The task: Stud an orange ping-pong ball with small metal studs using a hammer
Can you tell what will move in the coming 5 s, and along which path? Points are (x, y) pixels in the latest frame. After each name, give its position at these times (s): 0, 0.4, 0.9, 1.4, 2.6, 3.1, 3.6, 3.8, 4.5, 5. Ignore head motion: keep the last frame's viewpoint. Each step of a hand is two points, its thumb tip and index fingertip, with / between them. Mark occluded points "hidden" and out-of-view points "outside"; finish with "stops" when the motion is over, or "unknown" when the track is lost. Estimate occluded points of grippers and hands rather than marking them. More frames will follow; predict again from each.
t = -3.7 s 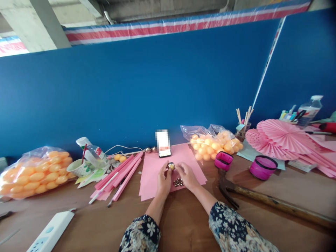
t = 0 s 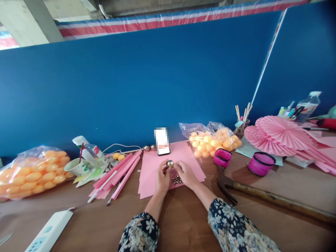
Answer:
right hand: (175, 165)/(174, 168) (176, 165)/(175, 168) (176, 165)/(175, 168) (176, 164)/(175, 168) (176, 165)/(175, 168) (176, 165)/(175, 168) (177, 164)/(176, 166) (179, 164)/(175, 162) (178, 166)/(174, 161) (174, 168)/(173, 164)

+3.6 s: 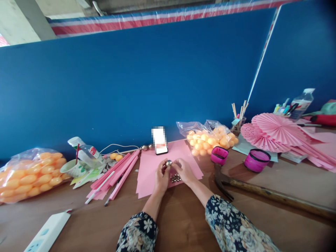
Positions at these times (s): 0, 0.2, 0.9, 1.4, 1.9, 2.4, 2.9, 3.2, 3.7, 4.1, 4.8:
left hand: (170, 166)/(167, 159) (169, 165)/(166, 158) (167, 165)/(166, 159) (164, 164)/(167, 159) (166, 164)/(166, 158) (161, 163)/(163, 160) (161, 163)/(163, 160) (162, 163)/(163, 160) stops
right hand: (174, 163)/(173, 165) (176, 162)/(173, 161) (175, 165)/(171, 160) (172, 167)/(171, 163) (174, 163)/(172, 161) (181, 171)/(178, 173) (180, 173)/(179, 174) (180, 168)/(179, 169) (177, 167)/(174, 166) (179, 164)/(176, 163) (180, 164)/(178, 165)

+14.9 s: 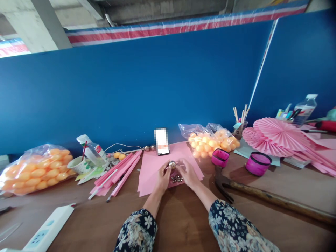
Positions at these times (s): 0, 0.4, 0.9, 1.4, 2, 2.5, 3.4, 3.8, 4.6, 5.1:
right hand: (178, 165)/(176, 163) (177, 167)/(173, 164) (177, 169)/(173, 164) (175, 169)/(172, 164) stops

